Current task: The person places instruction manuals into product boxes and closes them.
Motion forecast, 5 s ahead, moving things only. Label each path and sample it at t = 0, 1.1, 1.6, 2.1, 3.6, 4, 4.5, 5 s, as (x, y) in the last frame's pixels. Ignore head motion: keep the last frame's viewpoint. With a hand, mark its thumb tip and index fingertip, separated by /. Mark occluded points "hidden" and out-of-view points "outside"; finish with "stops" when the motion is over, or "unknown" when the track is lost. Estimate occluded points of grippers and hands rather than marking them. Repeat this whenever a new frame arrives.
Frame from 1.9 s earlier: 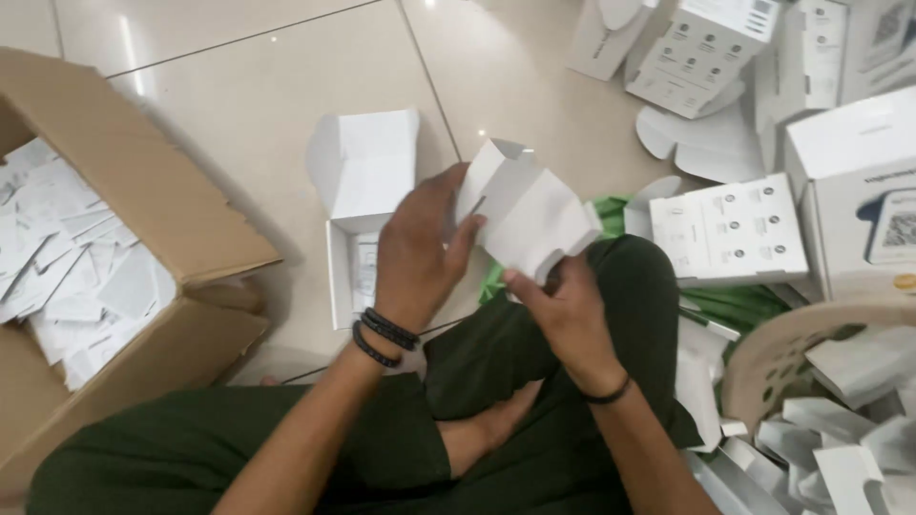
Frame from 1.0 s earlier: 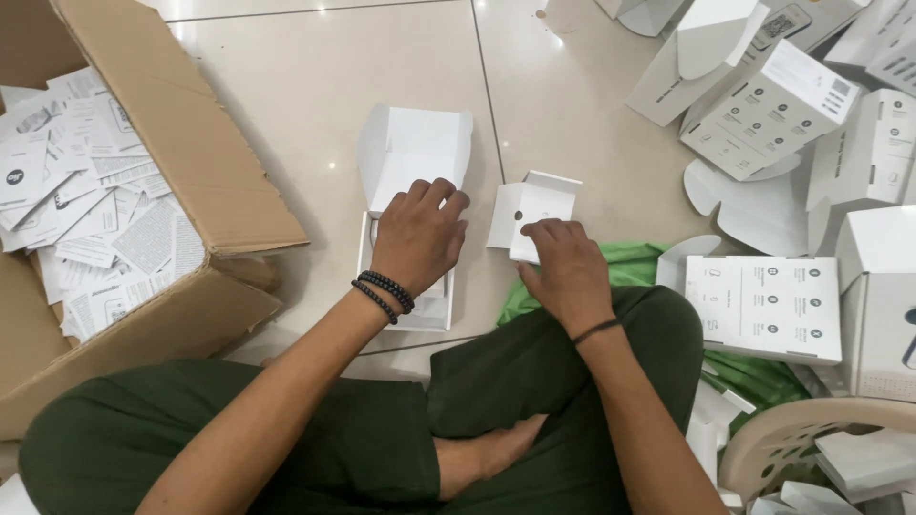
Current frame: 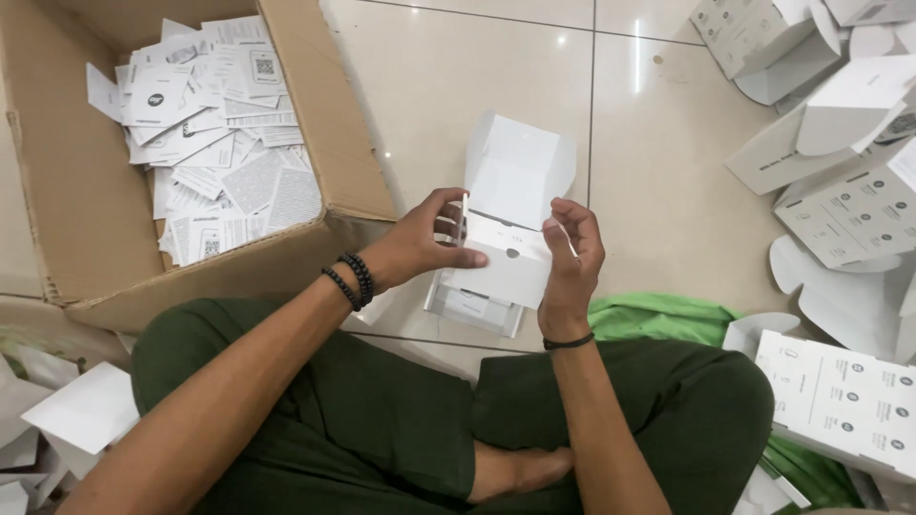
white product box: (501, 229) (501, 229) (501, 229) (495, 231) (500, 216) (502, 219) (503, 229) (530, 199)
notched white cardboard cover insert: (508, 257) (481, 253) (475, 261) (483, 261) (491, 245) (491, 245) hidden hidden
left hand: (485, 256)/(462, 194) (454, 289)/(456, 210) (450, 295)/(442, 223) (444, 289)/(458, 210) (420, 144)/(456, 146) (430, 149)/(458, 154) (478, 229)/(434, 189) (478, 173)/(479, 200)
right hand: (551, 225)/(549, 207) (514, 256)/(506, 246) (509, 269)/(494, 256) (484, 295)/(509, 226) (607, 178)/(558, 158) (608, 181)/(553, 166) (522, 236)/(561, 188) (621, 193)/(591, 166)

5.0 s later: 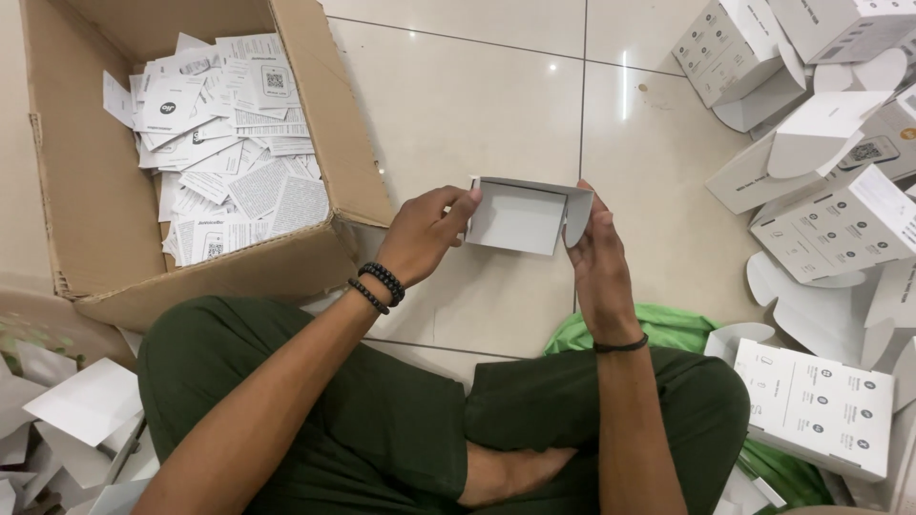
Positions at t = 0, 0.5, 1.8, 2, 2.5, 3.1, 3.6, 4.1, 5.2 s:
white product box: (522, 216) (522, 213) (595, 199) (629, 183) hidden hidden hidden hidden hidden
white product box: (787, 154) (787, 154) (787, 154) (787, 154) (787, 154) (787, 154) (787, 154) (787, 154) (662, 204)
left hand: (475, 189)/(475, 216) (474, 195)/(465, 200) (461, 293)/(474, 244) (465, 306)/(475, 245) (470, 318)/(476, 253) (472, 318)/(476, 253) (616, 285)/(605, 259) (775, 225)/(788, 190) (621, 91)/(626, 79)
right hand: (606, 212)/(579, 188) (594, 216)/(580, 186) (601, 228)/(638, 225) (634, 208)/(670, 210) (498, 182)/(501, 164) (569, 265)/(570, 238) (703, 263)/(698, 253) (781, 275)/(792, 271) (565, 284)/(579, 257)

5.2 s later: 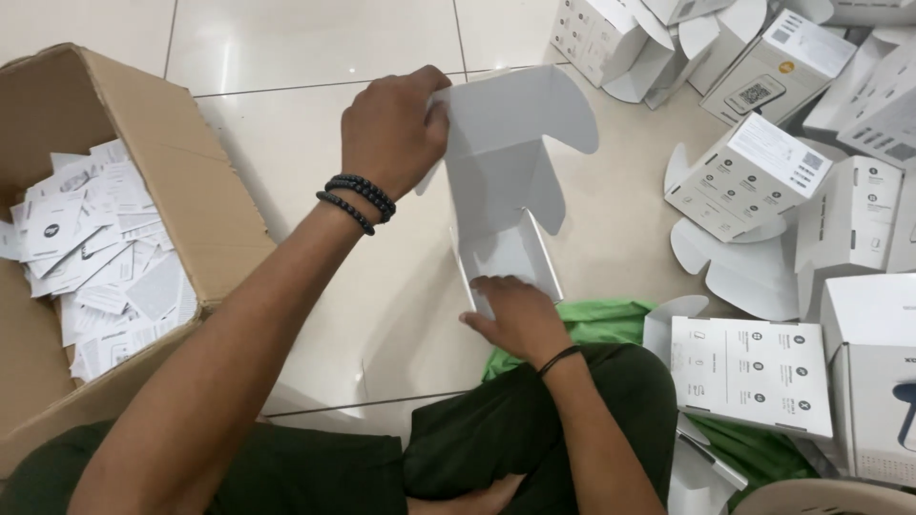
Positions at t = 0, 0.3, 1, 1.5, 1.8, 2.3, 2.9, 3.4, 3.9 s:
white product box: (501, 207) (421, 221) (390, 251) stops
Jio instruction manual: hidden hidden hidden hidden (49, 249) (74, 280) (74, 253) (70, 246) (94, 229)
left hand: (436, 102)/(440, 88) (328, 126)/(319, 96) (114, 307)/(106, 290) (174, 321)/(149, 285) (43, 261)/(36, 259) (31, 254)/(0, 253) (106, 333)/(111, 323) outside/(8, 256) (60, 267)/(66, 255)
right hand: (469, 303)/(477, 271) (418, 353)/(412, 308) (145, 332)/(132, 315) (94, 263)/(107, 260) (91, 241)/(111, 209) (120, 280)/(114, 247) (131, 253)/(121, 231) (124, 241)/(121, 223) (125, 233)/(141, 220)

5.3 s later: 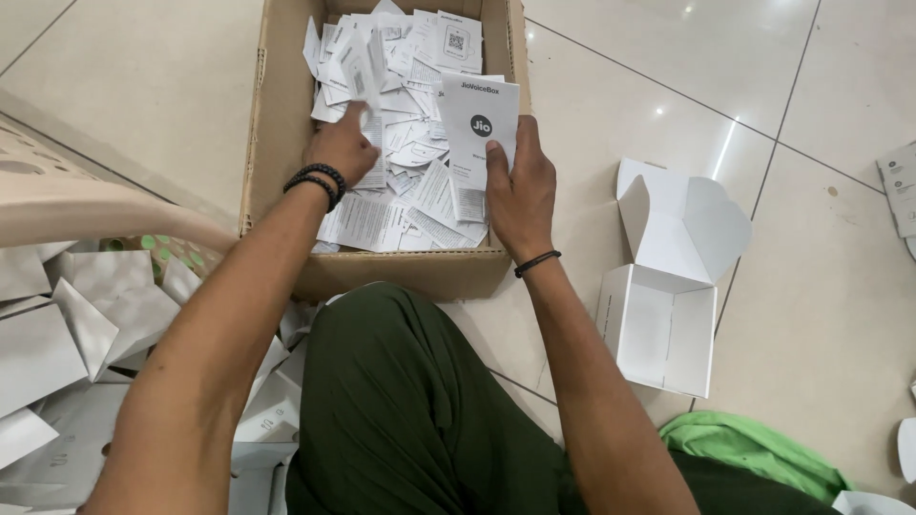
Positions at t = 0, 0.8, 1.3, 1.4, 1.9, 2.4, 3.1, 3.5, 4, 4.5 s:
Jio instruction manual: (479, 132) (535, 141) (694, 275) (687, 296) (623, 302) stops
left hand: (372, 152)/(347, 96) (466, 99)/(466, 112) (676, 262)/(678, 246) (651, 274)/(653, 236) (621, 284)/(603, 262) (636, 264)/(622, 238) (858, 471)/(890, 434) outside outside outside
right hand: (493, 143)/(505, 132) (539, 161)/(553, 130) (689, 286)/(710, 263) (689, 305)/(723, 282) (625, 316)/(663, 283) (632, 301)/(655, 264) (872, 499)/outside outside outside outside

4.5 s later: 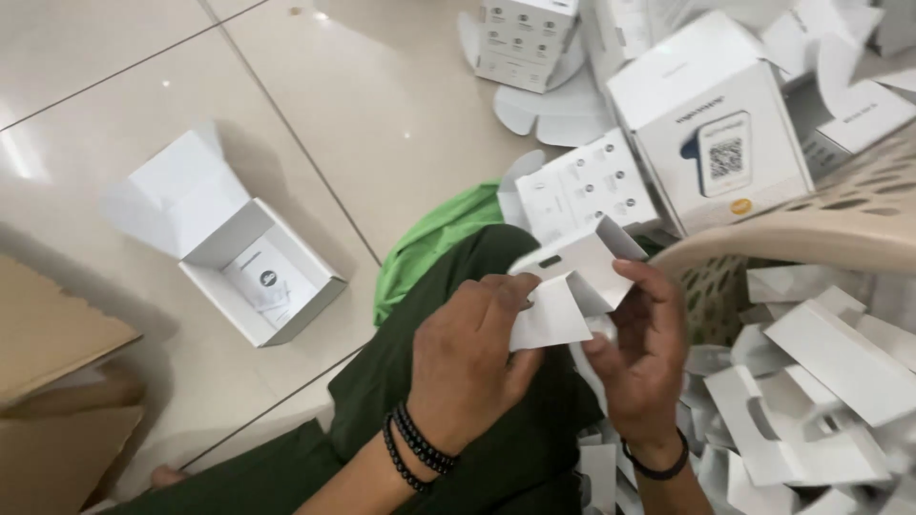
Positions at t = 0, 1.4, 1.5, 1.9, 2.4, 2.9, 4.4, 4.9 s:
slotted white cardboard insert: (572, 283) (227, 293) (222, 290) (222, 290) (222, 290) (222, 290) hidden hidden
notched white cardboard cover insert: hidden hidden hidden hidden outside outside (177, 301) (212, 273)
left hand: (537, 346)/(531, 281) (169, 299)/(146, 274) (125, 348)/(100, 318) outside outside unknown
right hand: (599, 323)/(622, 267) (232, 290)/(211, 272) (146, 352)/(108, 341) outside outside outside (244, 309)/(174, 237) (267, 291)/(236, 210)

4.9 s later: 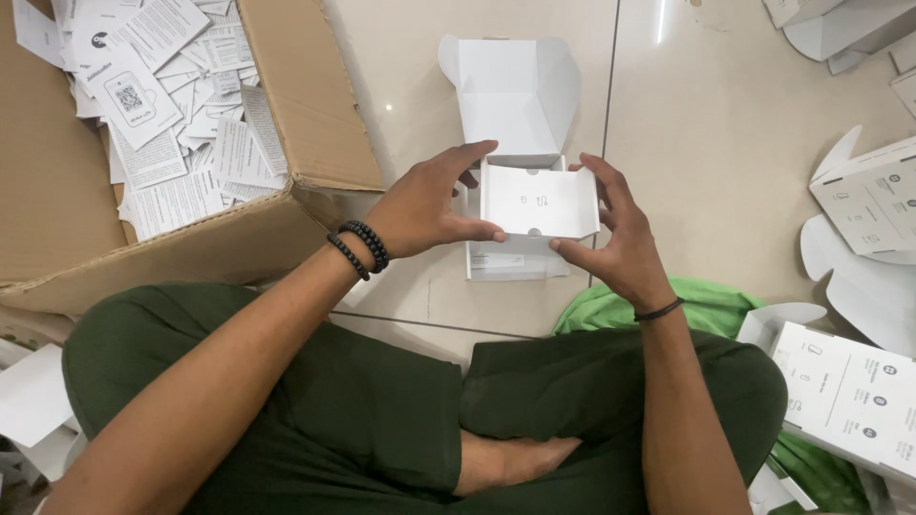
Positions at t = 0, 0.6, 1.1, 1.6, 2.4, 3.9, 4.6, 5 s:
white product box: (515, 160) (515, 160) (515, 160) (476, 190) (492, 187) (555, 202) (548, 234) (528, 233)
notched white cardboard cover insert: (538, 200) (520, 206) (528, 211) (506, 225) (494, 209) (494, 209) hidden hidden
left hand: (506, 245)/(491, 143) (480, 247)/(476, 165) (510, 252)/(517, 175) (529, 254)/(527, 178) (481, 163)/(467, 146) (457, 120)/(510, 139) (525, 200)/(514, 155) (501, 201)/(471, 191)
right hand: (552, 246)/(585, 159) (540, 249)/(568, 163) (545, 254)/(584, 167) (530, 274)/(549, 193) (539, 228)/(568, 182) (683, 185)/(633, 155) (594, 228)/(591, 193) (565, 231)/(590, 196)

